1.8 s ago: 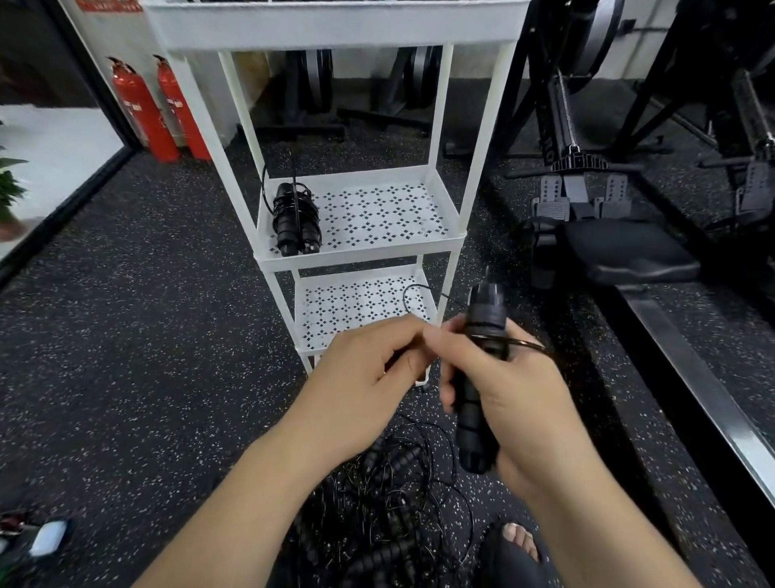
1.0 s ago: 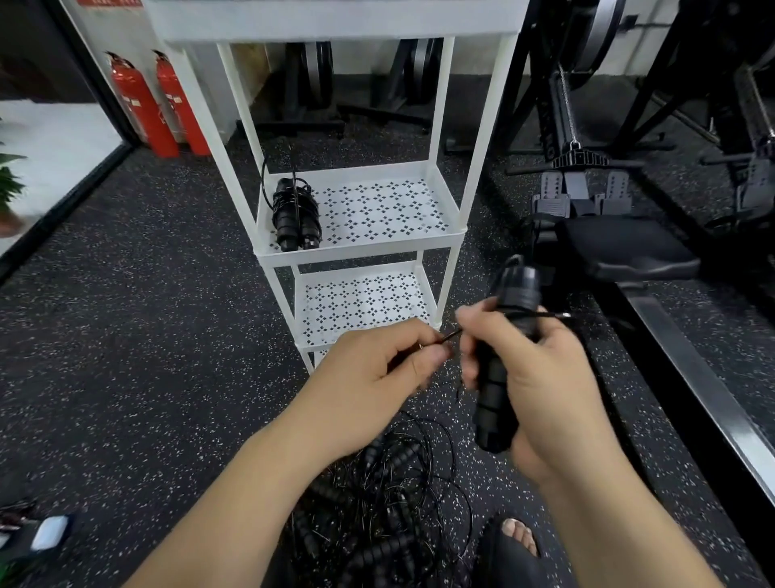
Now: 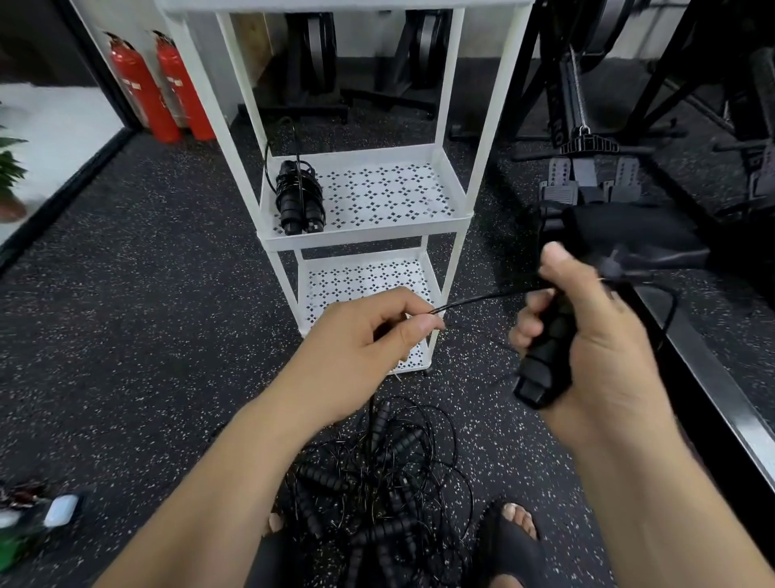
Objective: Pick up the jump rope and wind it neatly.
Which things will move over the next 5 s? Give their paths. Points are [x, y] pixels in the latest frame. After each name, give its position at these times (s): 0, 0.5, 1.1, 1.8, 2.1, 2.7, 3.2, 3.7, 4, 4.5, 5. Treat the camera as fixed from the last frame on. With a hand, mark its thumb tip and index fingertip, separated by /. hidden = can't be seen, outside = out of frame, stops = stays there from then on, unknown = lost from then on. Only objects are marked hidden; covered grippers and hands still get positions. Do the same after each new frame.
black jump rope with foam handles: [558, 333] [577, 327] [523, 340] [544, 331] [535, 337] [576, 329] [508, 343] [507, 347] [510, 340] [488, 358] [560, 327]
left hand: [435, 317]/[445, 326] [446, 343]/[449, 360] [451, 336]/[453, 356] [452, 346]/[453, 365] [445, 333]/[457, 348] [436, 332]/[452, 342] [454, 337]/[460, 349] [448, 335]/[453, 355] [452, 345]/[446, 365] [445, 334]/[445, 355] [434, 345]/[443, 364]
right hand: [541, 257]/[546, 270] [559, 262]/[575, 270] [490, 285]/[502, 288] [521, 268]/[534, 277] [502, 275]/[517, 280] [558, 255]/[577, 272] [476, 289]/[485, 297] [478, 283]/[477, 302] [478, 287]/[492, 296] [450, 299]/[459, 326] [548, 252]/[543, 272]

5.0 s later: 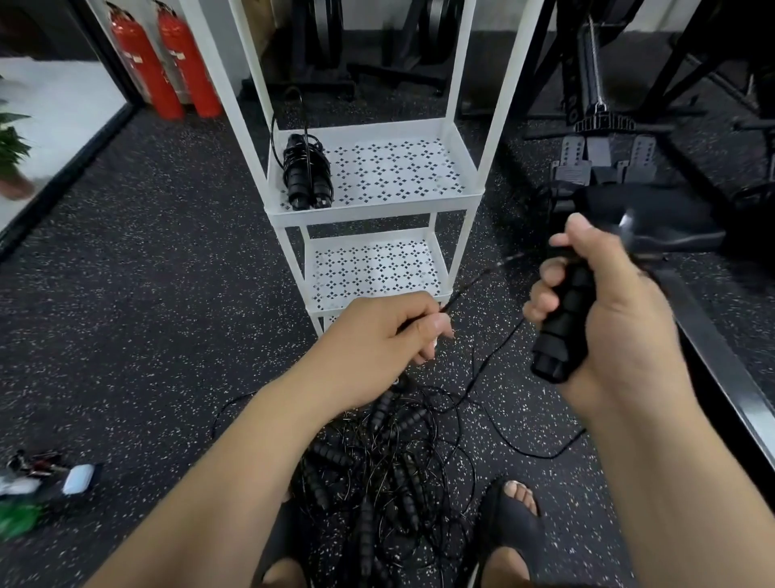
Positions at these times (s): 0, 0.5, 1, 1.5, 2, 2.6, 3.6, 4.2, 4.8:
black jump rope with foam handles: [574, 301] [550, 305] [509, 324] [527, 312] [424, 334] [420, 309] [470, 256] [492, 260] [464, 321]
left hand: [445, 319]/[453, 338] [458, 324]/[455, 344] [466, 319]/[464, 333] [444, 342]/[450, 302] [394, 275]/[396, 258] [386, 263]/[389, 245] [419, 325]/[464, 323] [474, 354]/[475, 368] [429, 301]/[420, 320]
right hand: [565, 223]/[558, 245] [542, 227]/[535, 241] [475, 264]/[489, 287] [517, 234]/[508, 263] [444, 294]/[420, 275] [390, 314]/[433, 264] [438, 313]/[459, 270] [474, 305]/[492, 218] [453, 371]/[436, 328]

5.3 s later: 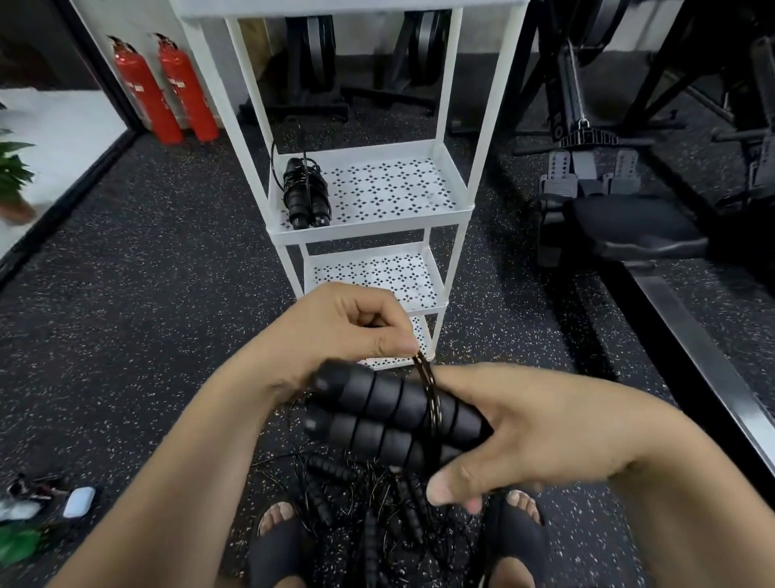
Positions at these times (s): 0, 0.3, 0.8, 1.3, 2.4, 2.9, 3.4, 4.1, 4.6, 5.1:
black jump rope with foam handles: [406, 418] [462, 290] [489, 271] [450, 395] [499, 234] [541, 215] [547, 215] [470, 258] [496, 291] [435, 412]
left hand: [423, 355]/[406, 351] [412, 309]/[425, 332] [456, 338]/[439, 363] [440, 394]/[409, 365] [435, 352]/[450, 358] [360, 338]/[363, 338] [298, 367]/[291, 368] [445, 322]/[455, 345] [431, 326]/[434, 345] [436, 347]/[414, 344]
right hand: [436, 480]/[412, 428] [455, 348]/[471, 307] [469, 302]/[509, 282] [469, 432]/[470, 400] [490, 267]/[508, 251] [526, 249]/[554, 233] [528, 252]/[560, 238] [462, 295]/[483, 274] [492, 326]/[512, 275] [464, 444]/[442, 384]

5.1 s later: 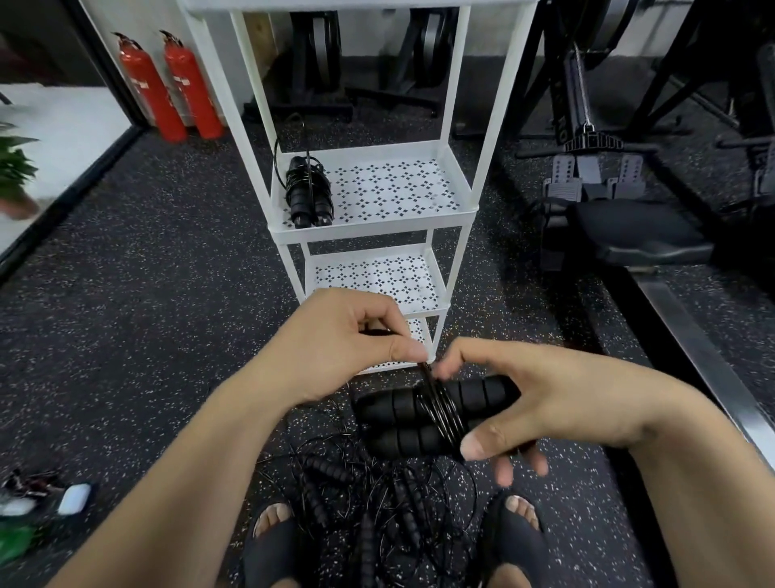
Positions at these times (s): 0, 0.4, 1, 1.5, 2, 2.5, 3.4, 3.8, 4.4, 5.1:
black jump rope with foam handles: [436, 417] [448, 339] [490, 268] [443, 392] [456, 298] [462, 273] [469, 265] [500, 245] [440, 386] [486, 256]
left hand: [438, 350]/[416, 346] [397, 350]/[415, 336] [433, 365]/[462, 357] [416, 346]/[408, 341] [405, 323]/[399, 340] [442, 349]/[448, 361] [456, 332]/[457, 300] [453, 326]/[448, 340] [423, 352]/[410, 331] [439, 330]/[442, 358]
right hand: [466, 450]/[444, 388] [481, 391]/[452, 319] [489, 302]/[497, 272] [462, 422]/[453, 405] [477, 369]/[442, 310] [441, 334]/[457, 310] [446, 324]/[462, 291] [476, 303]/[498, 263] [468, 441]/[445, 375] [475, 310]/[486, 264]

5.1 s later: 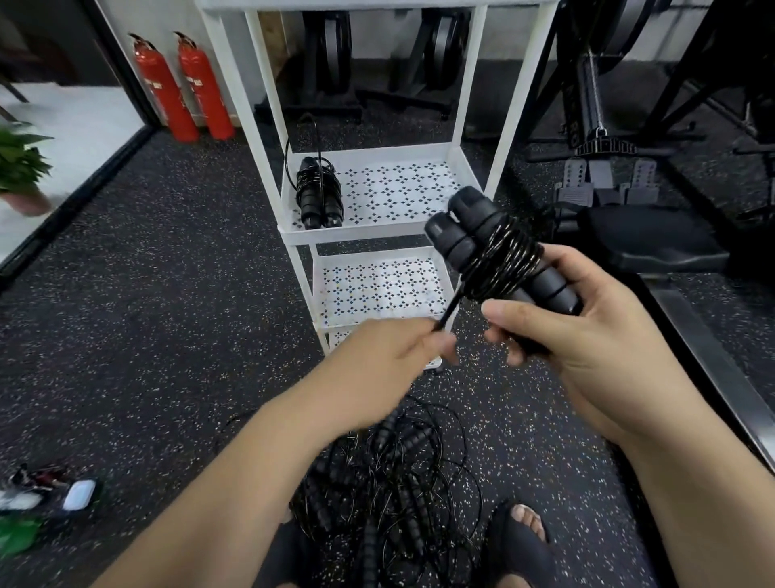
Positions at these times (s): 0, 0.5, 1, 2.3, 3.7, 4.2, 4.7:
black jump rope with foam handles: [501, 261] [458, 345] [446, 403] [440, 297] [434, 307] [430, 331] [407, 379]
left hand: [451, 336]/[453, 365] [452, 355]/[426, 368] [405, 328]/[392, 324] [351, 257]/[352, 232] [359, 256]/[371, 259] [359, 246]/[359, 276] [350, 235]/[359, 258]
right hand: [490, 316]/[501, 269] [469, 394]/[456, 333] [485, 460]/[427, 377] [435, 347]/[430, 303] [430, 355]/[420, 315] [431, 375]/[417, 338] [418, 416]/[393, 391]

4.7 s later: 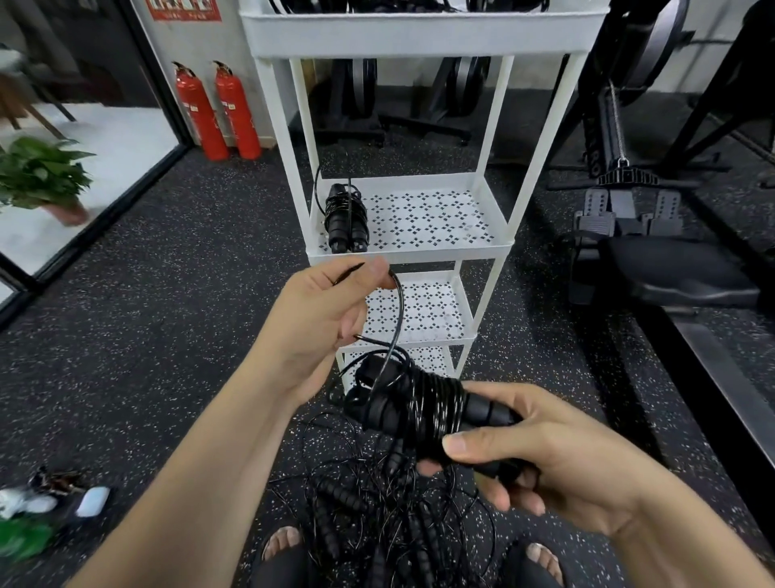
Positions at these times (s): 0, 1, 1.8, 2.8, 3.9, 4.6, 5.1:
black jump rope with foam handles: [434, 412] [443, 367] [493, 356] [470, 462] [486, 403] [452, 421] [477, 376]
left hand: [383, 268]/[389, 289] [438, 337]/[451, 321] [404, 329]/[428, 305] [456, 406]/[446, 389] [465, 396]/[455, 394] [433, 339]/[419, 336] [431, 322]/[428, 318]
right hand: [445, 451]/[419, 423] [447, 416]/[439, 327] [484, 387]/[496, 331] [487, 527]/[451, 432] [498, 470]/[480, 374] [427, 425]/[429, 344] [466, 358]/[475, 290]

